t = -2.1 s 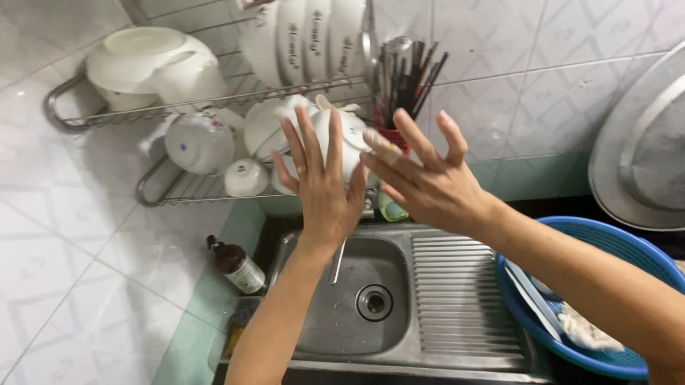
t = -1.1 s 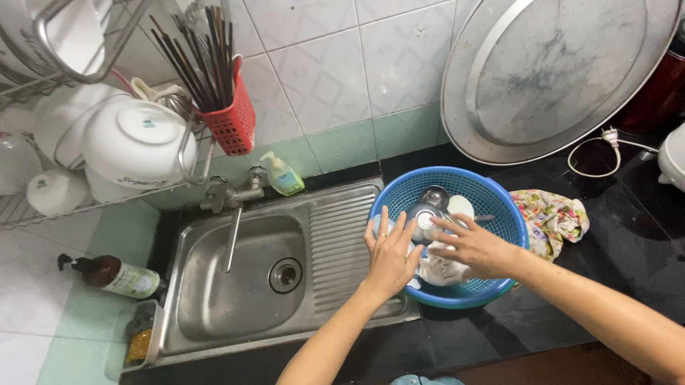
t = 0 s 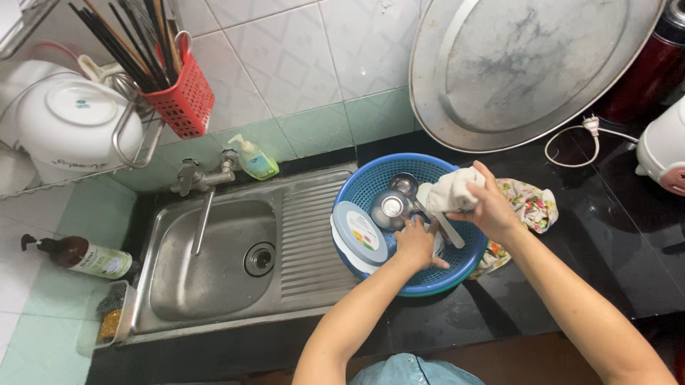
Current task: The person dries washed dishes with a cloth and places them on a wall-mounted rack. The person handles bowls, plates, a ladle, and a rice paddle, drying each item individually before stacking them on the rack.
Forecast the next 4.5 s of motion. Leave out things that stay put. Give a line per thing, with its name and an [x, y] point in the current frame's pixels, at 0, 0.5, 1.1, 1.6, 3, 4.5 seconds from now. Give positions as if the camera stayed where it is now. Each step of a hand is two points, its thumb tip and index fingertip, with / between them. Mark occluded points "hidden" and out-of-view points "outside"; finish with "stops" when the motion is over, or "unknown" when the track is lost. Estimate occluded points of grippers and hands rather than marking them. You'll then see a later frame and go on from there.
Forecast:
white drying cloth: [455, 190] [459, 197] [421, 192] [419, 240] [416, 206] [412, 209]
small white ceramic bowl: [433, 246] [425, 251] [409, 198] [412, 232] [404, 212] [402, 216]
left hand: [445, 269]/[435, 220] [432, 270]/[421, 225] [405, 210]/[405, 181] [407, 203]/[423, 199] [403, 240]/[402, 233] [390, 242]/[387, 230]
right hand: [470, 181]/[472, 163] [462, 197]/[458, 180] [413, 205]/[429, 177] [433, 248]/[416, 244] [432, 235]/[423, 223] [433, 232]/[421, 223]

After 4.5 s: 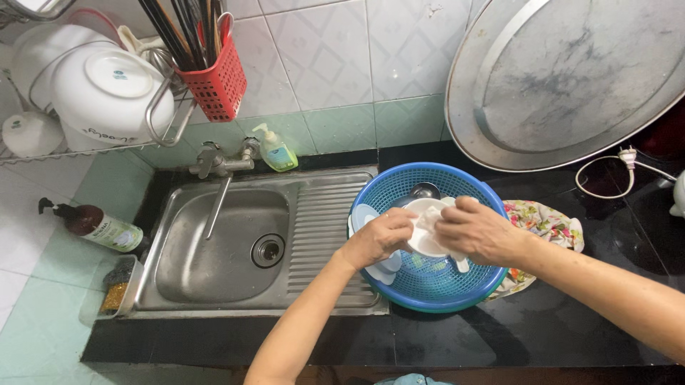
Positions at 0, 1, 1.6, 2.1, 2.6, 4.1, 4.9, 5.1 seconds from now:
white drying cloth: [435, 220] [434, 237] [441, 217] [433, 205] [454, 211] [442, 214] [426, 277] [426, 277]
small white ceramic bowl: [427, 227] [433, 221] [428, 240] [418, 208] [425, 206] [409, 208] [393, 207] [383, 207]
left hand: [409, 252]/[408, 239] [415, 246]/[415, 244] [415, 267]/[413, 259] [417, 231]/[421, 224] [415, 228]/[422, 217] [396, 223]/[406, 214] [373, 212]/[385, 203] [363, 212]/[376, 203]
right hand: [454, 247]/[442, 236] [447, 254]/[432, 247] [468, 238]/[444, 246] [422, 228]/[424, 194] [452, 182]/[431, 177] [443, 237]/[430, 213] [400, 246]/[423, 203] [391, 237]/[400, 203]

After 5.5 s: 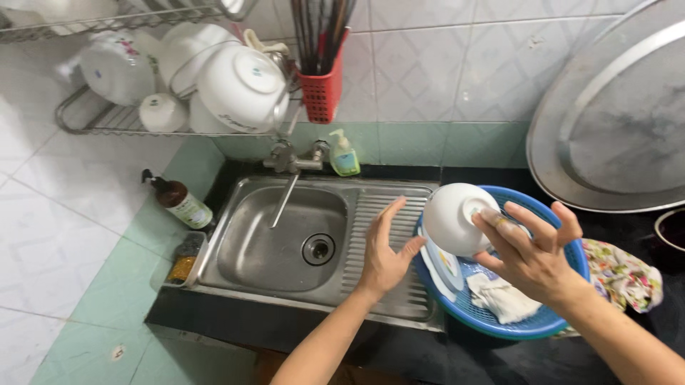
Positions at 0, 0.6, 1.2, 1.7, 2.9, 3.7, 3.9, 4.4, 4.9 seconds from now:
white drying cloth: [501, 298] [501, 298] [501, 298] [501, 298] [501, 298] [501, 298] [501, 298] [501, 298] [547, 292]
small white ceramic bowl: [460, 219] [290, 169] [95, 41] outside outside hidden hidden hidden hidden
left hand: [423, 240]/[407, 204] [276, 204]/[277, 178] [124, 78]/[87, 57] outside [171, 46]/outside [414, 223]/[409, 186] [456, 250]/[455, 217] [509, 269]/[511, 241] [502, 268]/[511, 237]
right hand: [470, 256]/[478, 217] [319, 199]/[297, 179] [134, 65]/[102, 49] outside [245, 104]/[203, 73] [467, 223]/[442, 196] [514, 253]/[499, 220] [528, 321]/[497, 287] [564, 312]/[549, 284]

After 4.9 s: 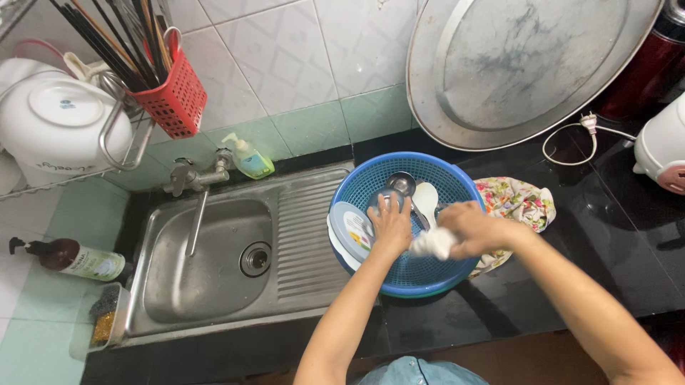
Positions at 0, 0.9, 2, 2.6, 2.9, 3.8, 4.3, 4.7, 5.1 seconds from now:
white drying cloth: [433, 244] [460, 189] [426, 187] [387, 211] [397, 183] [416, 182] [415, 201] [466, 157] [400, 187]
metal ladle: [400, 184] [409, 196] [413, 185] [381, 200] [372, 200] [387, 182] [393, 196] [359, 196] [378, 174]
left hand: [407, 230]/[408, 199] [426, 215]/[426, 216] [414, 234]/[417, 232] [364, 215]/[367, 215] [358, 211]/[363, 208] [370, 196]/[372, 172] [378, 194]/[376, 177] [347, 194]/[343, 196] [364, 184]/[367, 188]
right hand: [453, 256]/[440, 234] [459, 180]/[452, 180] [413, 189]/[415, 182] [401, 197]/[382, 195] [403, 184]/[399, 174] [403, 199]/[407, 182] [427, 187]/[426, 187] [456, 160]/[463, 142] [385, 190]/[380, 187]

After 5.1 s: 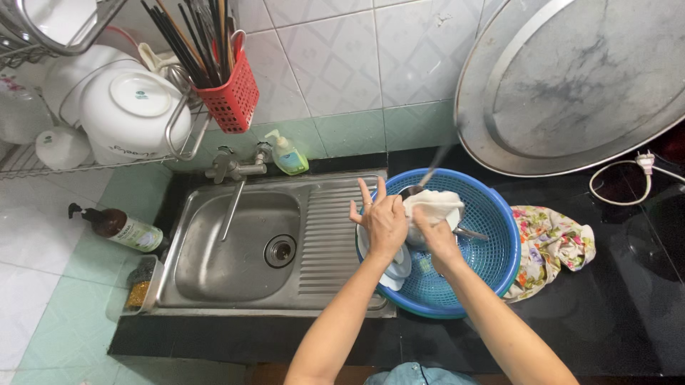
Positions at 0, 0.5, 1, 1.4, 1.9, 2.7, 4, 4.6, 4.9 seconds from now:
white drying cloth: [435, 207] [447, 206] [435, 216] [427, 223] [454, 228] [467, 195] [435, 264] stops
metal ladle: [413, 192] [429, 194] [414, 212] [403, 211] [387, 209] [419, 195] [394, 171] [369, 151] [323, 134]
left hand: [398, 201]/[400, 205] [412, 204]/[414, 209] [394, 206]/[394, 208] [406, 203]/[406, 184] [373, 201]/[373, 202] [409, 217]/[398, 202] [407, 196]/[404, 190] [350, 184]/[345, 177] [312, 168]/[318, 172]
right hand: [419, 210]/[413, 205] [433, 197]/[424, 197] [423, 237]/[424, 229] [445, 221]/[427, 199] [466, 227]/[456, 218] [442, 201]/[443, 171] [422, 209]/[420, 190] [384, 143]/[379, 139] [334, 156]/[334, 152]

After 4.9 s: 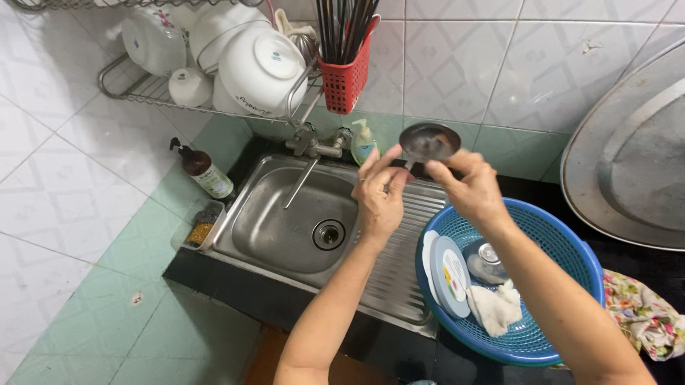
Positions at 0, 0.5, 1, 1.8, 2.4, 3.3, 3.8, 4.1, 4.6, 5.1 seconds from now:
white drying cloth: [495, 307] [495, 307] [495, 307] [495, 307] [495, 307] [490, 302] [511, 305] [605, 274] [609, 284] [544, 231]
metal ladle: [429, 143] [413, 95] [478, 10] outside [372, 17] [372, 17] hidden hidden hidden hidden
left hand: [405, 173]/[408, 178] [388, 120]/[385, 121] [378, 84]/[374, 55] [364, 83]/[357, 42] [365, 104]/[358, 58] [479, 260]/[484, 235] [502, 271]/[502, 264] [504, 289]/[502, 291] [502, 291]/[496, 277] [517, 274]/[524, 260]
right hand: [430, 168]/[429, 163] [394, 119]/[388, 117] [447, 30]/[446, 32] [394, 0]/[397, 3] [368, 51]/[377, 39] [491, 304]/[487, 281] [522, 308]/[515, 300] [608, 291]/[614, 285] [618, 285]/[616, 276] [511, 238]/[542, 207]

